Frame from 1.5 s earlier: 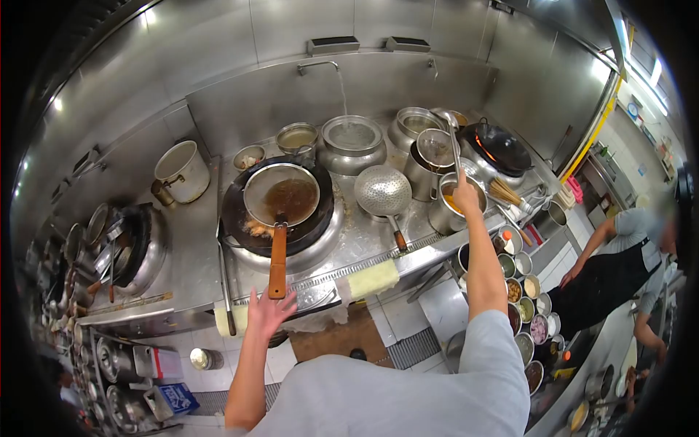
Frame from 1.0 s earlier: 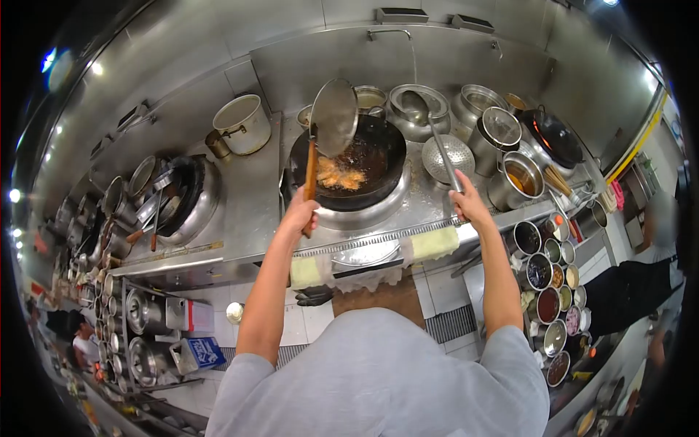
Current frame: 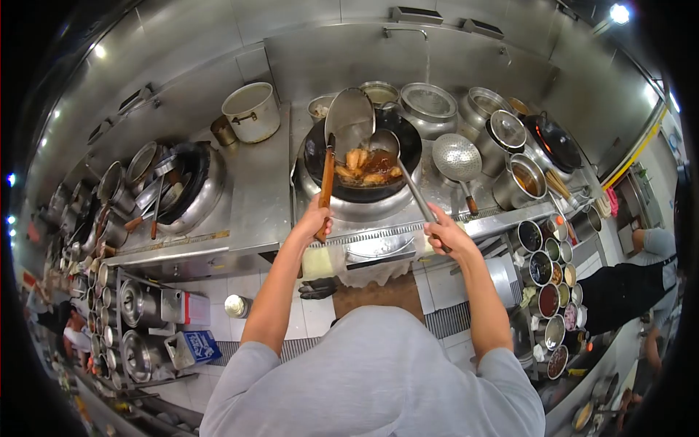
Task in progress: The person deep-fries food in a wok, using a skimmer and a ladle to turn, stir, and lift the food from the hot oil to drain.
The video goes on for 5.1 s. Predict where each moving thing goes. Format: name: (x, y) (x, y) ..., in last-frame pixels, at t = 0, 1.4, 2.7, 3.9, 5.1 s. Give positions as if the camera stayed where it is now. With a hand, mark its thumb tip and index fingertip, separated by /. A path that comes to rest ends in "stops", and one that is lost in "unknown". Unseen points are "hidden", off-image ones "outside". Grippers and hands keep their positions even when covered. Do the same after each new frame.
wire mesh skimmer with wooden handle: (343, 133) (345, 136) (362, 146) (355, 165) (355, 165)
long steel ladle: (405, 175) (453, 164) (431, 223) (416, 232) (416, 232)
left hand: (331, 210)/(328, 191) (324, 220)/(319, 197) (334, 224)/(338, 197) (309, 375)/(296, 366) (316, 364)/(309, 356)
right hand: (427, 224)/(428, 205) (448, 233)/(460, 211) (408, 271)/(415, 259) (430, 262)/(431, 259) (426, 265)/(427, 258)

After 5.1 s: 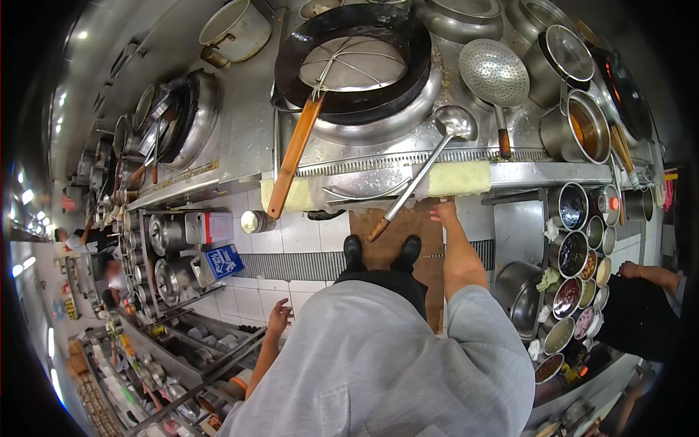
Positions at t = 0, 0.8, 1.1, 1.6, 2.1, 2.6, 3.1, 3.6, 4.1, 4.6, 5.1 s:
long steel ladle: (430, 161) (430, 161) (430, 161) (430, 161) (430, 161) (432, 165) (502, 78) (495, 19) (474, 19) (473, 72) (449, 150)
left hand: (290, 306)/(287, 296) (290, 308)/(288, 299) (290, 309)/(288, 300) (291, 309)/(288, 301) (292, 309)/(289, 300) (306, 292)/(306, 282) (302, 275)/(302, 267) unknown
right hand: (437, 203)/(442, 193) (442, 202)/(443, 192) (443, 198)/(443, 191) (443, 197)/(442, 192) (438, 204)/(438, 200) (397, 229)/(392, 217) (482, 158)/(472, 155) (492, 37)/(495, 40) (486, 18)/(491, 24) (482, 92)/(488, 99) (450, 190)/(453, 201)

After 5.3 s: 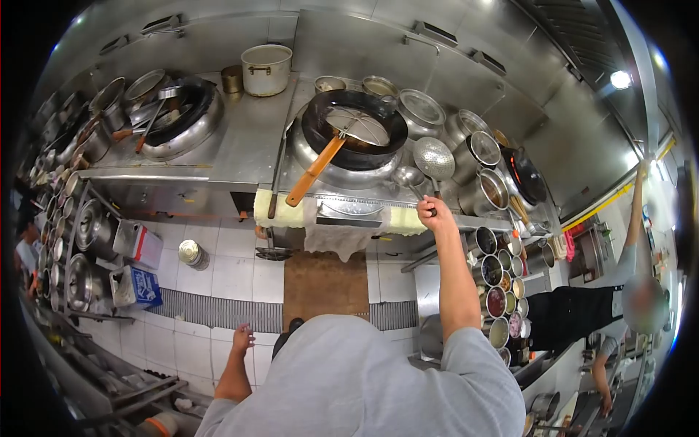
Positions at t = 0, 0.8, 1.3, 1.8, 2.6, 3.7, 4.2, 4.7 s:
long steel ladle: (417, 192) (406, 201) (449, 187) (423, 205) (395, 199) stops
left hand: (250, 329)/(248, 322) (264, 350)/(266, 346) (289, 289)/(289, 285) (394, 251)/(390, 248) (365, 229)/(366, 230) (318, 300)/(313, 303) (306, 276)/(300, 283) (317, 276)/(317, 275)
right hand: (425, 192)/(427, 196) (394, 220)/(395, 223) (447, 226)/(450, 227) (434, 244)/(441, 236) (490, 149)/(487, 149) (476, 163)/(476, 163) (446, 221)/(443, 221) (412, 340)/(409, 344)

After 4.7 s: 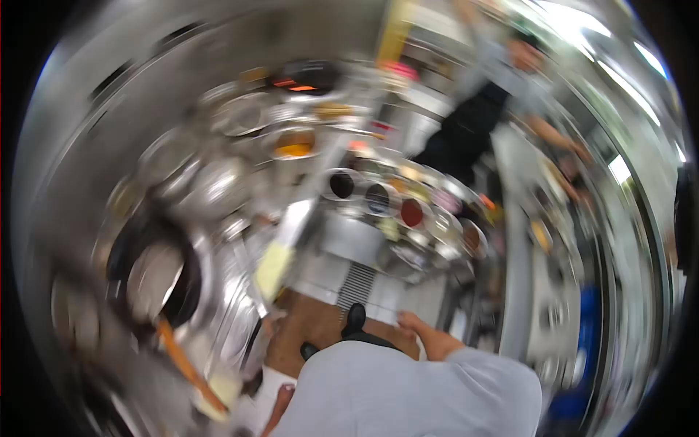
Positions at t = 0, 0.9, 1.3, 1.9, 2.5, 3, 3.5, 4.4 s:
long steel ladle: (247, 265) (247, 265) (247, 265) (247, 265) (255, 246) (246, 206) (268, 211) (293, 190)
perforated steel skimmer: (222, 189) (222, 189) (222, 189) (222, 189) (222, 189) (226, 185) (241, 198) (197, 232)
left hand: (294, 382)/(293, 381) (348, 353)/(345, 351) (338, 372)/(338, 373) (260, 350)/(269, 344) (310, 296)/(315, 296) (260, 217)/(270, 219) (256, 224)/(261, 224) (211, 250)/(194, 240)
right hand: (397, 319)/(399, 321) (437, 371)/(434, 369) (441, 350)/(439, 347) (359, 329)/(352, 320) (299, 282)/(300, 281) (326, 235)/(324, 227) (323, 248)/(320, 238) (348, 206)/(336, 194)

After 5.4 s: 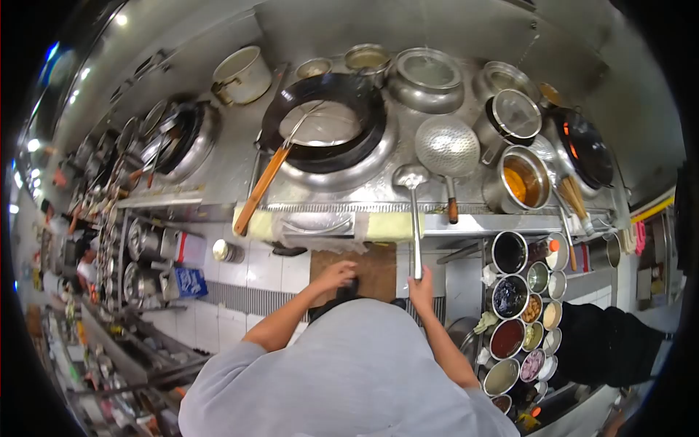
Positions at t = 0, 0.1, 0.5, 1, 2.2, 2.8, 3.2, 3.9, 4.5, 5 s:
long steel ladle: (415, 212) (403, 212) (377, 199) (398, 190) (429, 91) (403, 143) (367, 184) (320, 231) (323, 224) (459, 144)
left hand: (352, 271)/(356, 263) (307, 297)/(307, 289) (286, 357)/(286, 353) (262, 284)/(264, 280) (277, 328)/(277, 320) (251, 320)/(254, 318) (243, 328)/(246, 323) (246, 326)/(248, 321) (249, 328)/(252, 323) (249, 318)/(251, 314)
right hand: (406, 273)/(413, 264) (384, 269)/(385, 269) (335, 232)/(333, 238) (368, 234)/(375, 235) (428, 91)/(429, 97) (384, 149)/(386, 154) (329, 208)/(329, 215) (284, 273)/(278, 273) (287, 267)/(283, 265) (389, 238)/(409, 228)

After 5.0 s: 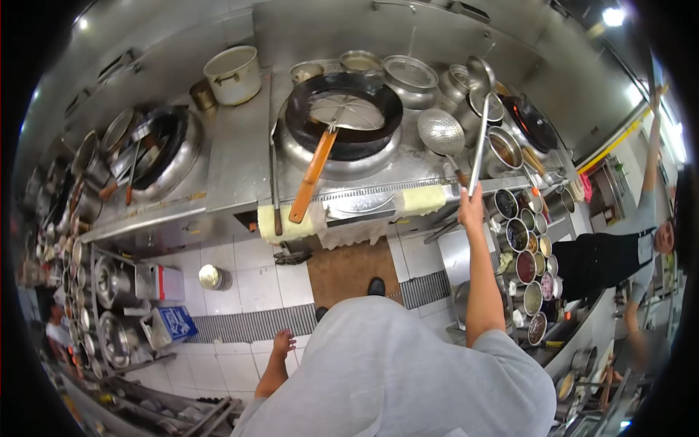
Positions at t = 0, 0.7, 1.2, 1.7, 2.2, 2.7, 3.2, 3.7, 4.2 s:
long steel ladle: (483, 122) (450, 126) (432, 86) (441, 100) (443, 130) (463, 156) (485, 177) (434, 184) (404, 186)
left hand: (290, 332)/(289, 328) (308, 327)/(307, 323) (328, 326)/(326, 326) (314, 320)/(312, 317) (302, 301)/(303, 298) (299, 309)/(300, 306) (300, 294)/(301, 290) (294, 301)/(295, 298) (295, 323)/(294, 320)
right hand: (464, 187)/(475, 177) (456, 156)/(459, 150) (433, 92)/(434, 94) (454, 100)/(457, 104) (451, 130)/(453, 134) (467, 163)/(471, 166) (485, 200)/(487, 200) (435, 230)/(442, 216) (387, 239)/(385, 226)

